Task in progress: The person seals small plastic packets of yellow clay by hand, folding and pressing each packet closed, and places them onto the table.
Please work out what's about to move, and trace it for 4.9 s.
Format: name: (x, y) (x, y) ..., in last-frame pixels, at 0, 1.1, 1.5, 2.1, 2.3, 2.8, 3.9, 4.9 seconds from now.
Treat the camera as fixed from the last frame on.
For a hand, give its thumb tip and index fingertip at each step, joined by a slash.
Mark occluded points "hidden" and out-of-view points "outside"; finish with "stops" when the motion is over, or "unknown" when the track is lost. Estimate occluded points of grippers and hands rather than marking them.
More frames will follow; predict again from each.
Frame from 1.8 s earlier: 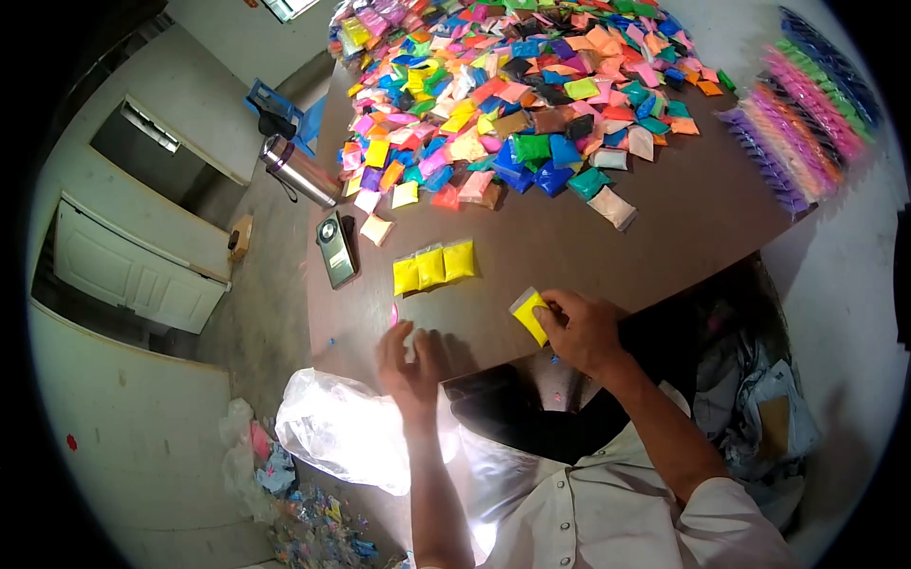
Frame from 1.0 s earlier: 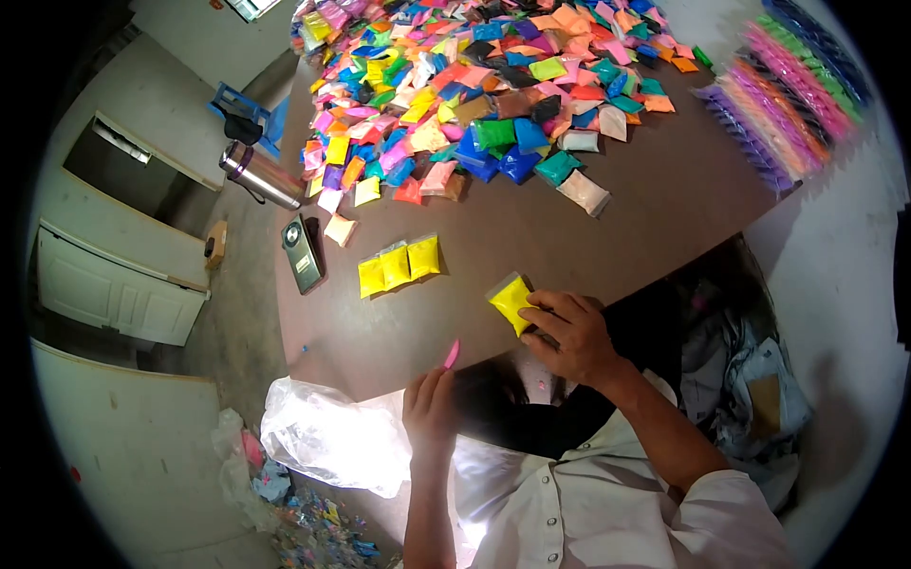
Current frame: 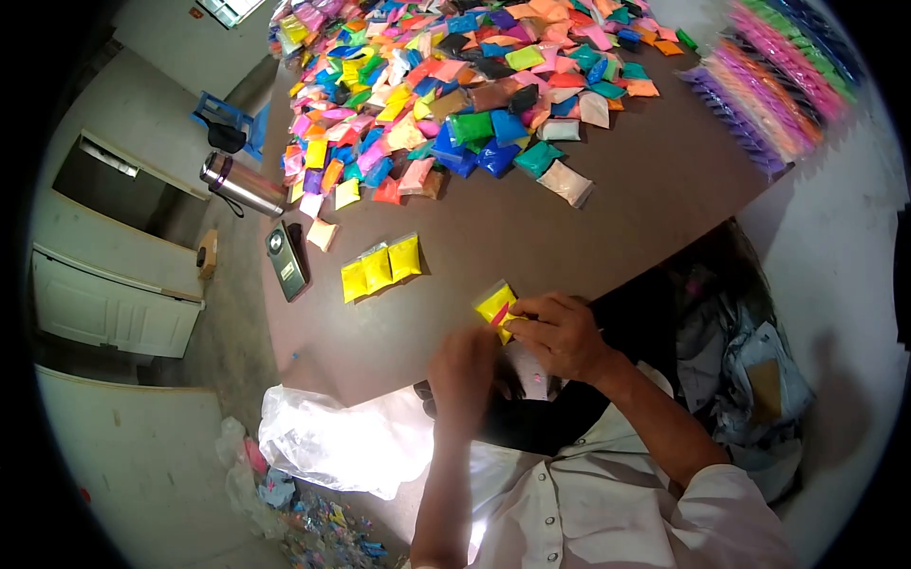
pink plastic tool: (500, 316) (516, 305) (477, 300) (496, 326) (470, 311) (470, 313) (460, 305) (480, 312)
left hand: (485, 333)/(478, 333) (496, 309)/(488, 309) (465, 314)/(460, 314) (480, 336)/(473, 340) (462, 326)/(455, 331) (461, 327)/(455, 330) (452, 317)/(444, 318) (465, 326)/(459, 329)
right hand: (523, 333)/(514, 325) (522, 337)/(514, 328) (524, 335)/(515, 328) (522, 332)/(515, 325) (522, 330)/(518, 325) (526, 332)/(522, 326) (525, 333)/(517, 326) (511, 319)/(503, 306)

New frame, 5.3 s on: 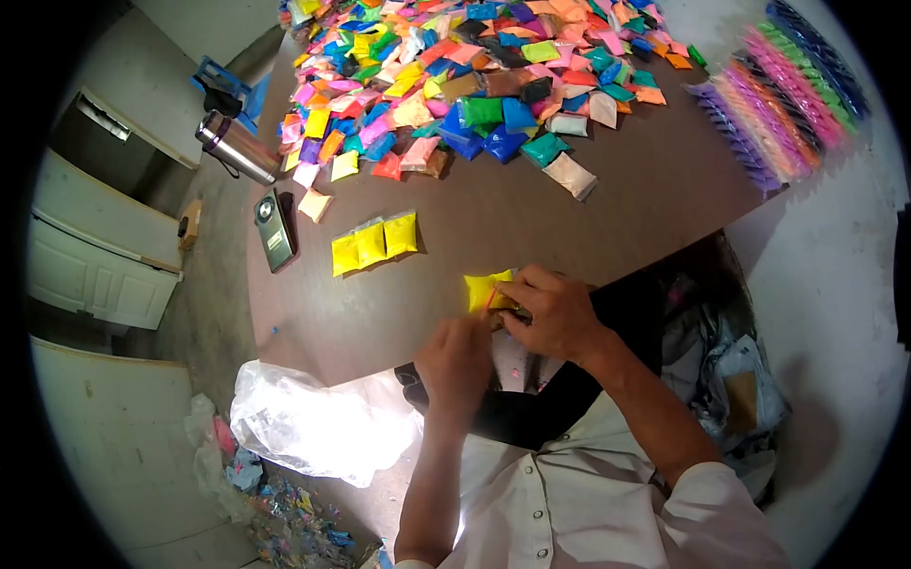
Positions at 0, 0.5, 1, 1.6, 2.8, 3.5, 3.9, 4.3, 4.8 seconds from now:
pink plastic tool: (490, 300) (494, 306) (479, 303) (473, 309) hidden (497, 291) stops
left hand: (480, 319)/(474, 325) (484, 321)/(476, 334) (474, 316)/(468, 328) (471, 323)/(465, 333) (472, 303)/(467, 311) (486, 307)/(481, 315) (483, 304)/(475, 312) (483, 299)/(475, 304) (483, 298)/(475, 303)
right hand: (508, 308)/(502, 289) (506, 307)/(502, 286) (507, 308)/(503, 287) (505, 302)/(507, 288) (505, 294)/(511, 289) (504, 295)/(518, 295) stops

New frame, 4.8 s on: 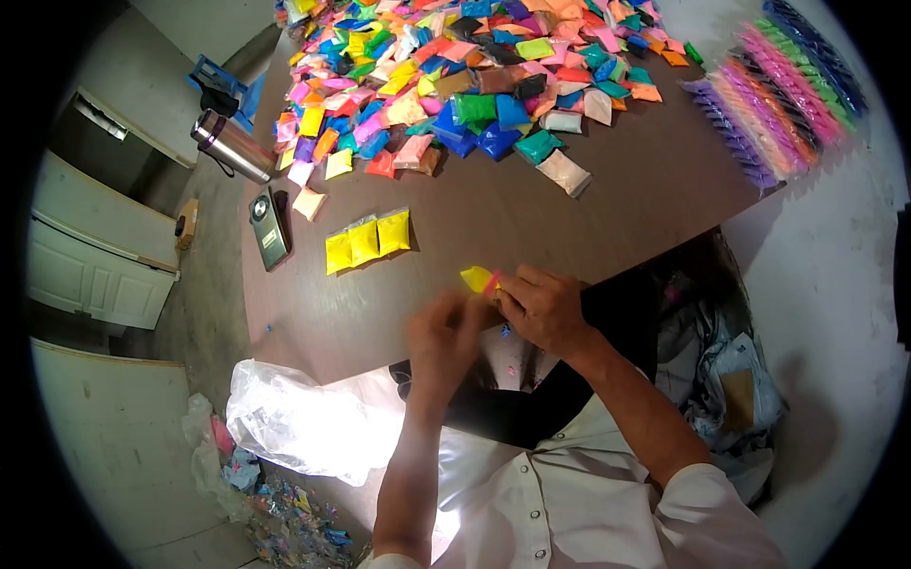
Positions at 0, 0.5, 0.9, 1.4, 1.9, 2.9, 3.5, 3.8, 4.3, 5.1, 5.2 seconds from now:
yellow clay packet: (478, 279) (479, 280) (480, 280) (495, 285) (492, 288) (498, 279) (428, 222) (418, 223) (398, 228) (381, 231) (382, 230)
pink plastic tool: (491, 284) (492, 286) (491, 285) (383, 297) (381, 294) (373, 295) stops
yellow clay packet: (393, 230) (393, 230) (393, 230) (393, 230) (393, 230) (393, 230) (393, 230) (393, 230) (367, 240) (356, 243) (356, 243)
yellow clay packet: (363, 240) (363, 240) (363, 240) (363, 240) (363, 240) (363, 240) (363, 240) (363, 240) (341, 250) (331, 255) (331, 255)
yellow clay packet: (337, 252) (337, 252) (337, 252) (337, 252) (337, 252) (337, 252) (337, 252) (337, 252) (317, 262) (310, 267) (310, 267)
left hand: (475, 296)/(468, 301) (475, 297)/(466, 302) (476, 298)/(467, 303) (378, 311)/(380, 320) stops
right hand: (502, 291)/(514, 295) (502, 291)/(513, 296) (503, 291)/(508, 290) (521, 286)/(506, 262) (491, 342)/(485, 291) (492, 314)/(489, 279) (428, 242)/(416, 225) (418, 243)/(404, 225) (396, 243)/(384, 226) (394, 225)/(390, 204) (395, 223)/(390, 205)

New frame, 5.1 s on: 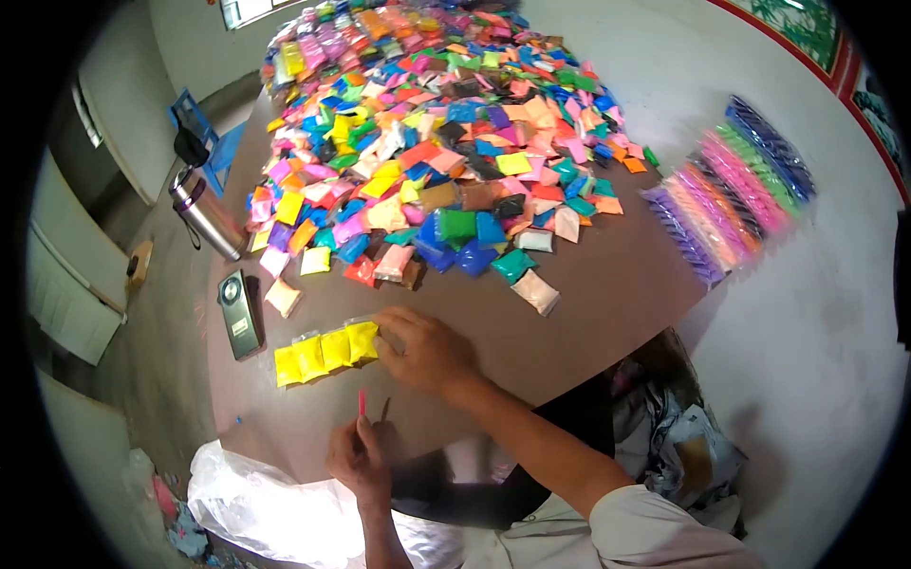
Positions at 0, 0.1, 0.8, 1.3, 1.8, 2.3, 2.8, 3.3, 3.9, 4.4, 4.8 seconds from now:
pink plastic tool: (362, 403) (362, 407) (363, 405) (361, 405) (363, 404) (365, 405) (366, 403) (373, 413) (382, 425) stops
yellow clay packet: hidden hidden hidden (491, 254) (481, 264) (467, 339) (457, 338) (460, 369) (459, 380) (444, 323) (436, 292)
left hand: (362, 419)/(364, 425) (362, 419)/(364, 425) (364, 417)/(364, 425) (362, 416)/(363, 425) (362, 416)/(361, 423) (365, 419)/(364, 424) (366, 419)/(364, 425) (426, 406)/(410, 396) (447, 380)/(442, 383) (424, 302)/(431, 320) (425, 295)/(431, 310)
right hand: (384, 342)/(380, 321) (385, 340)/(381, 321) (476, 283)/(472, 277) (505, 260)/(500, 243) (495, 262)/(493, 259) (482, 321)/(475, 330) (465, 343)/(465, 331) (477, 374)/(469, 351) (468, 367)/(460, 362) (442, 298)/(439, 294) (454, 272)/(449, 273)

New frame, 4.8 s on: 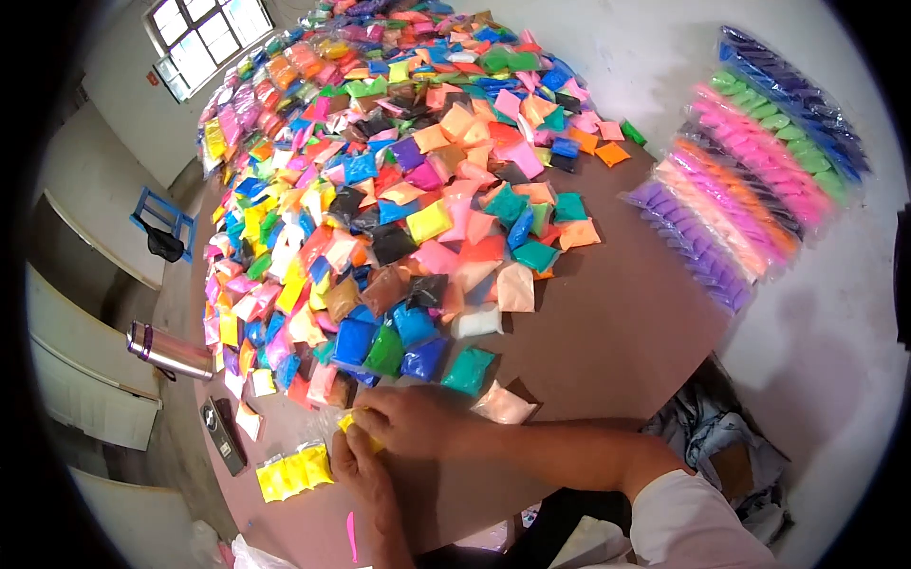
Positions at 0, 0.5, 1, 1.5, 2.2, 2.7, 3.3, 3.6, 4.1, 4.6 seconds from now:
yellow clay packet: (356, 428) (358, 412) (359, 423) (365, 433) (365, 434) (361, 425) (348, 411) (346, 412) (349, 419) (362, 432)

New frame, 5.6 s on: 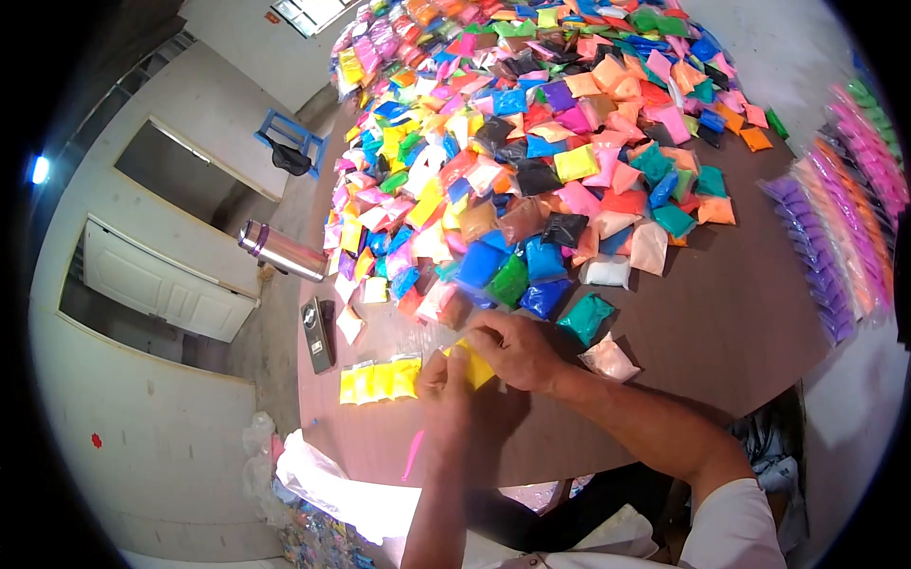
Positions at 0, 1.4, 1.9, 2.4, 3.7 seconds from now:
yellow clay packet: (470, 363) (463, 336) (465, 332) (465, 338) (472, 368)
right hand: (470, 334)/(473, 336) (471, 332)/(471, 323) (474, 330)/(475, 315) (472, 333)/(470, 323) (469, 341)/(474, 342)

